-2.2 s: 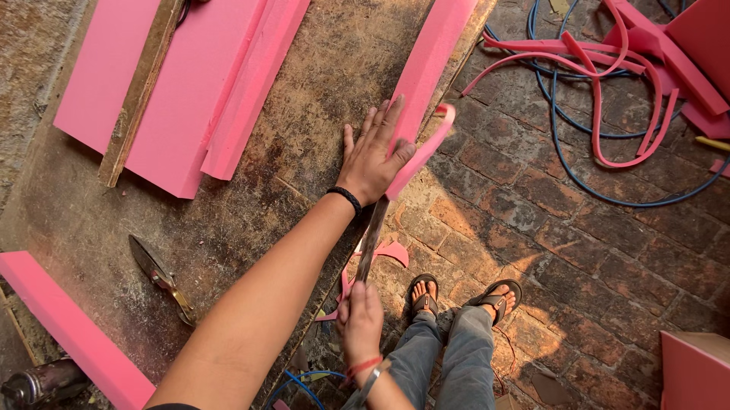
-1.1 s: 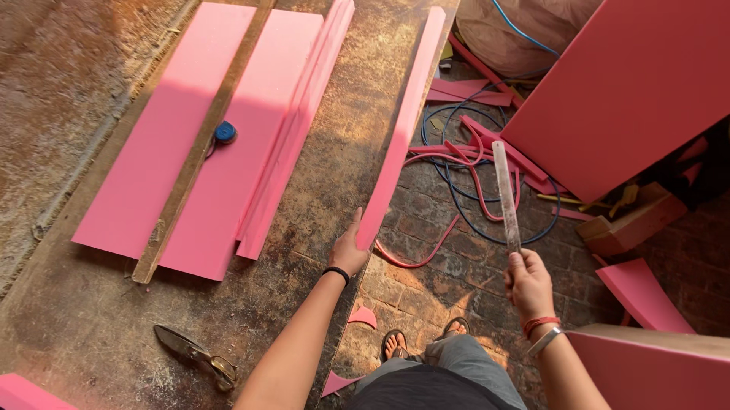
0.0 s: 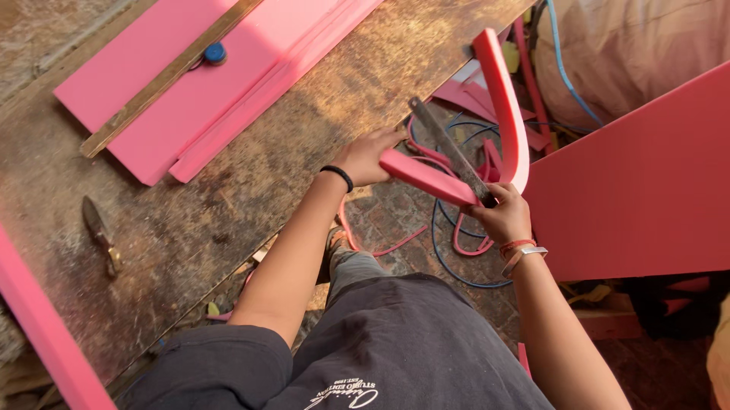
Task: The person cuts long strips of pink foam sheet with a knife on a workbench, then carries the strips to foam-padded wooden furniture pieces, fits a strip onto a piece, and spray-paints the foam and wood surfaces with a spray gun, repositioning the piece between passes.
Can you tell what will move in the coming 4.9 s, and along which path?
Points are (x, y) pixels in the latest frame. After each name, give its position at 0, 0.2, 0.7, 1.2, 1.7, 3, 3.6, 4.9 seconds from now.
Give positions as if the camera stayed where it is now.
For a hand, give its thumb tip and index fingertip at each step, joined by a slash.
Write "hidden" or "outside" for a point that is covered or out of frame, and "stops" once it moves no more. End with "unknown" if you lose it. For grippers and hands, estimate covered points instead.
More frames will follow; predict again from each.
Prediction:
long flat metal knife blade: (452, 151) (488, 136) (697, 57) (515, 30) (459, 93) (449, 92) (450, 80) (401, 139)
long pink foam strip: (511, 182) (536, 171) (593, 83) (389, 110) (371, 157) (400, 120) (396, 123) (391, 129)
left hand: (391, 179)/(408, 134) (392, 185)/(394, 133) (457, 207)/(462, 171) (331, 158)/(320, 137) (339, 196)/(326, 172) (453, 75)/(456, 56) (453, 74)/(454, 56) (421, 104)/(424, 86)
right hand: (466, 206)/(482, 191) (499, 194)/(513, 178) (646, 62)/(626, 77) (477, 44)/(473, 58) (447, 123)/(443, 132) (431, 127)/(422, 130) (428, 119)/(419, 123) (387, 163)/(378, 168)

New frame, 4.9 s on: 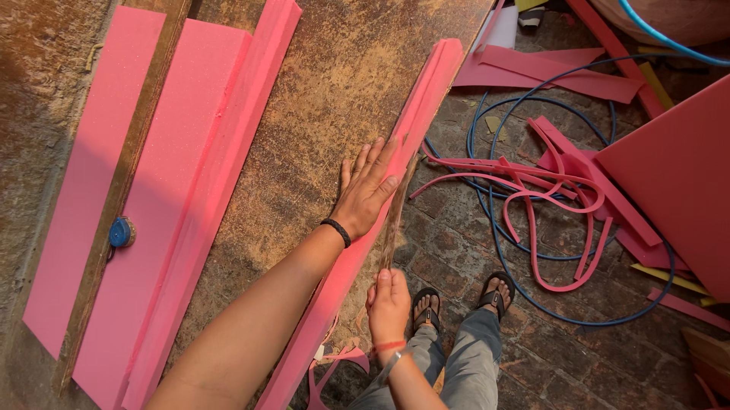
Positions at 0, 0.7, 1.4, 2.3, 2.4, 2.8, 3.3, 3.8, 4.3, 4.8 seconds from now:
long flat metal knife blade: (395, 214) (372, 268) (363, 279) (345, 313) (347, 309) (340, 332) (333, 322) (334, 317) (336, 335) (333, 316)
long pink foam strip: (363, 233) (360, 248) (344, 279) (327, 297) (324, 300) (332, 293) (335, 293) (324, 282) (344, 264) (341, 269)
left hand: (395, 178)/(391, 140) (394, 167)/(395, 133) (356, 242)/(355, 203) (332, 292)/(328, 244) (326, 317)/(320, 276) (326, 310)/(326, 275) (327, 306)/(327, 266) (308, 350)/(306, 308) (324, 331)/(319, 291) (320, 335)/(314, 288)
right hand: (385, 263)/(375, 272) (362, 312)/(354, 322) (357, 326)/(351, 337) (340, 370)/(333, 383) (344, 354)/(339, 364) (332, 380)/(327, 389) (323, 377)/(317, 392) (324, 382)/(317, 393) (328, 385)/(321, 393) (322, 377)/(317, 387)

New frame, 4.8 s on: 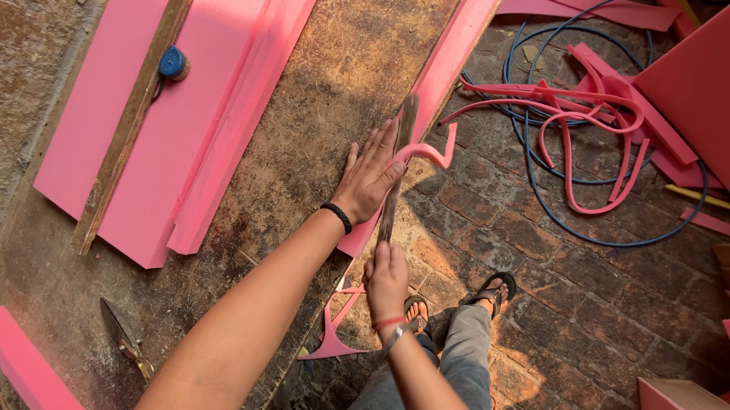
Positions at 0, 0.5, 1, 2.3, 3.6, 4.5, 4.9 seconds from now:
long flat metal knife blade: (398, 173) (393, 174) (382, 188) (600, 111) outside (435, 24) outside
long pink foam strip: (439, 74) (427, 97) (410, 116) (266, 13) (328, 56) (329, 47) (307, 38)
left hand: (401, 164)/(393, 120) (383, 201)/(382, 156) (380, 198)/(374, 156) (254, 196)/(235, 150) (461, 88)/(450, 54) (314, 170)/(292, 161) (299, 166)/(281, 158)
right hand: (383, 239)/(377, 250) (374, 256)/(370, 271) (349, 289)/(342, 303) (630, 193)/(612, 206) outside (457, 70)/(460, 73) (416, 24)/(420, 23)

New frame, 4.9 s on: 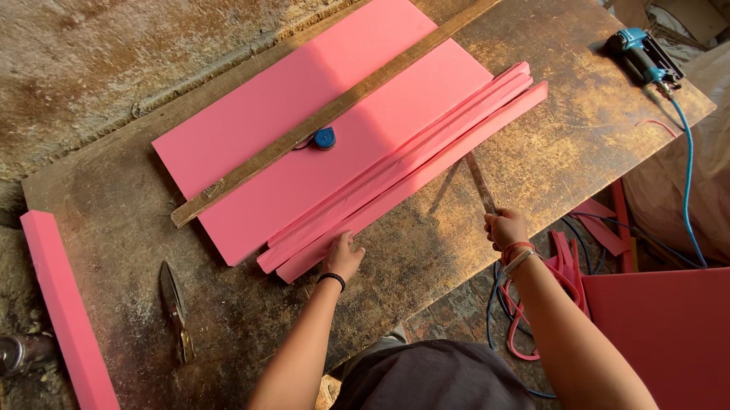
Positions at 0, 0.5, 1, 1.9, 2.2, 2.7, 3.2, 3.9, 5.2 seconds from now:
long flat metal knife blade: (481, 186) (485, 198) (346, 243) (231, 306) (289, 287) (441, 304) (569, 331) (580, 310) (575, 204)
long pink foam strip: (68, 313) (68, 313) (68, 313) (108, 357) (100, 329) (287, 259) (419, 285) (484, 259) (513, 237)
left hand: (362, 249)/(349, 232) (340, 277)/(328, 264) (265, 375)/(248, 368) (160, 368)/(128, 370) (154, 356)/(131, 352) (274, 324)/(255, 304) (387, 308)/(387, 276) (462, 276)/(458, 238) (571, 198)/(581, 174)
right hand: (486, 215)/(487, 212) (477, 242)/(483, 243) (373, 289)/(383, 287) (257, 361)/(266, 358) (297, 345)/(306, 344) (416, 358)/(427, 368) (530, 372)/(538, 385) (559, 358)/(551, 351) (547, 239)/(536, 237)

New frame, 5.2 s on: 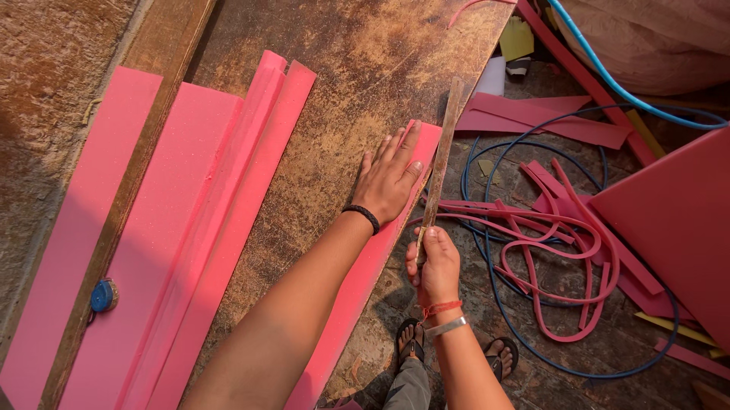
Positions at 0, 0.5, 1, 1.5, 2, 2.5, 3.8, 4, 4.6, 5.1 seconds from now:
long flat metal knife blade: (440, 162) (437, 145) (403, 239) (391, 268) (378, 296) (375, 264) (330, 389) (341, 310) (324, 328) (309, 382)
long pink foam strip: (359, 273) (359, 271) (360, 274) (355, 280) (350, 296) (343, 317) (313, 378) (316, 370) (299, 366) (296, 393)
left hand: (420, 164)/(415, 124) (417, 165)/(412, 126) (417, 159)/(410, 121) (409, 166)/(397, 128) (382, 250)/(374, 209) (380, 234)/(369, 195) (338, 325)/(336, 283) (336, 318)/(331, 274) (284, 401)/(280, 364) (291, 392)/(286, 354)
right hand: (432, 231)/(418, 235) (419, 231)/(407, 242) (397, 281)/(387, 292) (384, 335)/(373, 346) (375, 338)/(367, 348) (366, 342)/(358, 354) outside outside outside outside

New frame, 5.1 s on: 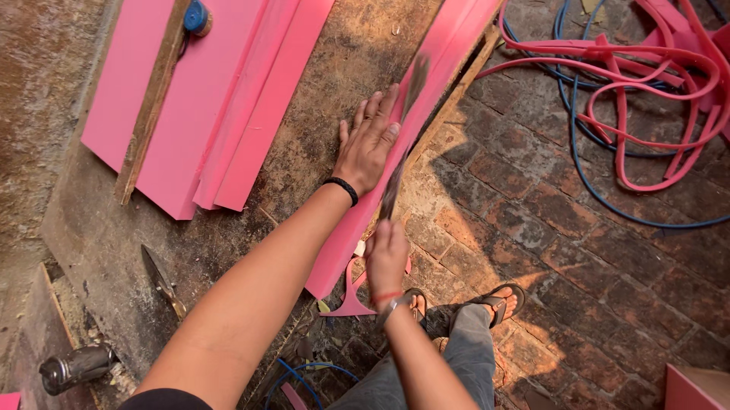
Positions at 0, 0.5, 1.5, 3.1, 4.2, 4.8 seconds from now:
long flat metal knife blade: (404, 142) (373, 235) (356, 276) outside (536, 19) outside
long pink foam strip: (399, 131) (405, 132) (391, 150) (426, 84) (716, 92) outside
thin pink foam offcut: hidden hidden (405, 151) (578, 123) hidden hidden
left hand: (397, 125)/(393, 87) (400, 115)/(398, 76) (366, 213)/(364, 174) (383, 228)/(368, 169) (449, 134)/(537, 132) (476, 107)/(395, 20)
right hand: (382, 227)/(376, 239) (357, 287)/(350, 294) (347, 309)/(340, 319) (638, 293)/(626, 295) (568, 176)/(607, 104) outside

